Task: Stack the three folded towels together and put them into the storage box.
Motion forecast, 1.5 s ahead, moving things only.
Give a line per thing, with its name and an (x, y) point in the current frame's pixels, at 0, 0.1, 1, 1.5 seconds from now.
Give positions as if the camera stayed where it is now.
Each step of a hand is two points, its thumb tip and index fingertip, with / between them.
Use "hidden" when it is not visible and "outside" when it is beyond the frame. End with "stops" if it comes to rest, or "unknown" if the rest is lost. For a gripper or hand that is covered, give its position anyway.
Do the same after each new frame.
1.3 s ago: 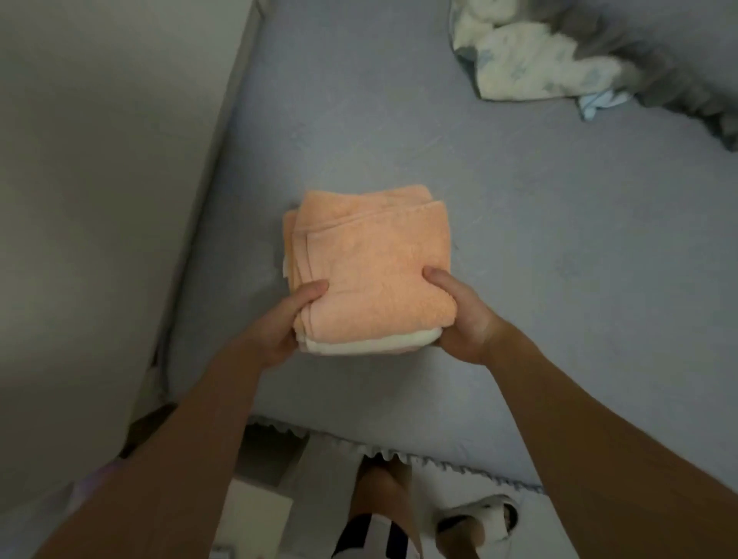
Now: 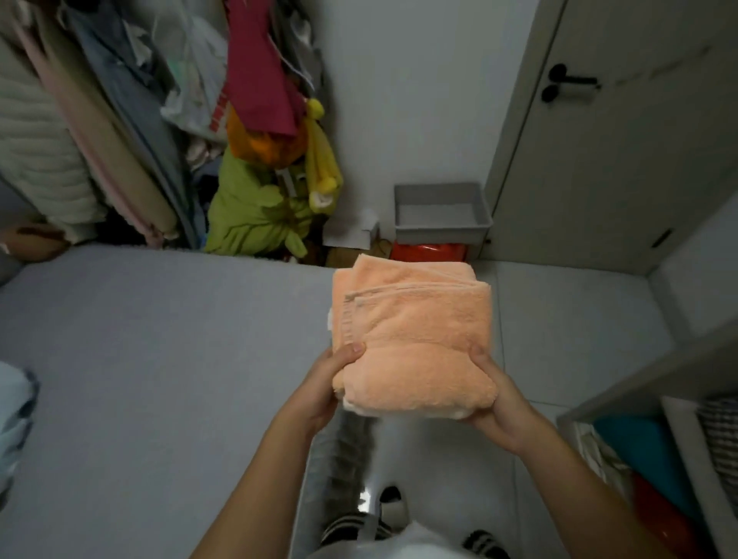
stack of folded peach and white towels: (413, 338) (430, 299) (462, 168) (442, 182)
left hand: (368, 350)/(373, 341) (389, 305)/(393, 303) (440, 166)/(435, 181) (425, 177)/(413, 191)
right hand: (470, 347)/(445, 348) (480, 309)/(459, 314) (488, 159)/(478, 178) (456, 180)/(454, 192)

